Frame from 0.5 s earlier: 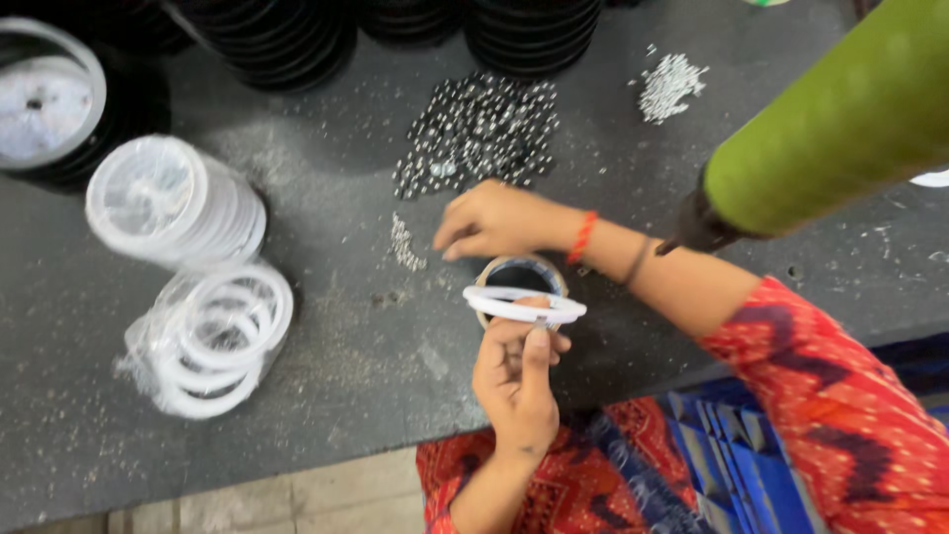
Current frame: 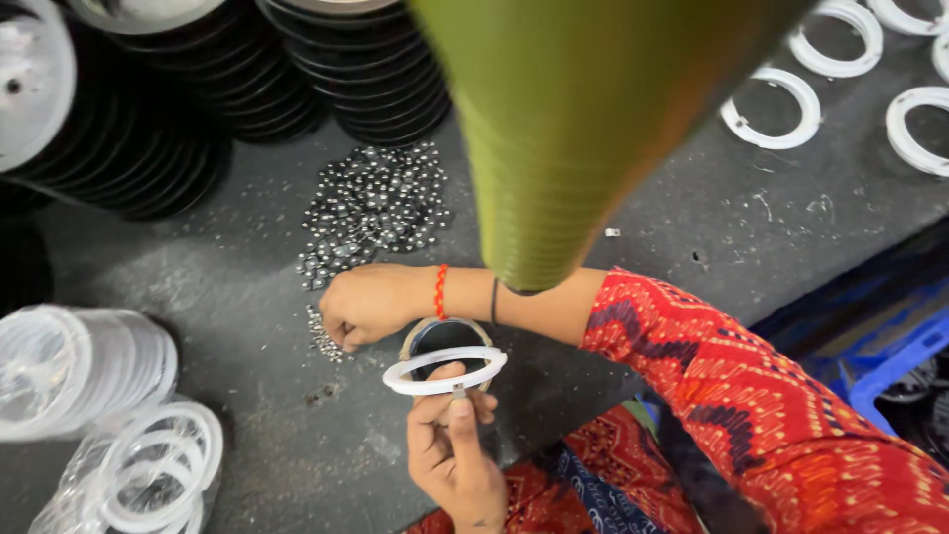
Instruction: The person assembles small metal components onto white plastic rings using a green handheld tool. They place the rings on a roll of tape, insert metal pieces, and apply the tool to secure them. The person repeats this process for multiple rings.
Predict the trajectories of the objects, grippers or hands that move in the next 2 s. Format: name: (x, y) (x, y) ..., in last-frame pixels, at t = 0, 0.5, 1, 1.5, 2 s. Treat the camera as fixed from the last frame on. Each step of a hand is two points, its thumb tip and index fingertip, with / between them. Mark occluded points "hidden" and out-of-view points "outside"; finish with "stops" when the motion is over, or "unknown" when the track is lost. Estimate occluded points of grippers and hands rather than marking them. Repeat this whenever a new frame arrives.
right hand: (350, 349)/(347, 345) (341, 331)/(350, 317) (351, 328)/(342, 327) (505, 325)/(500, 307) (537, 365)/(531, 353)

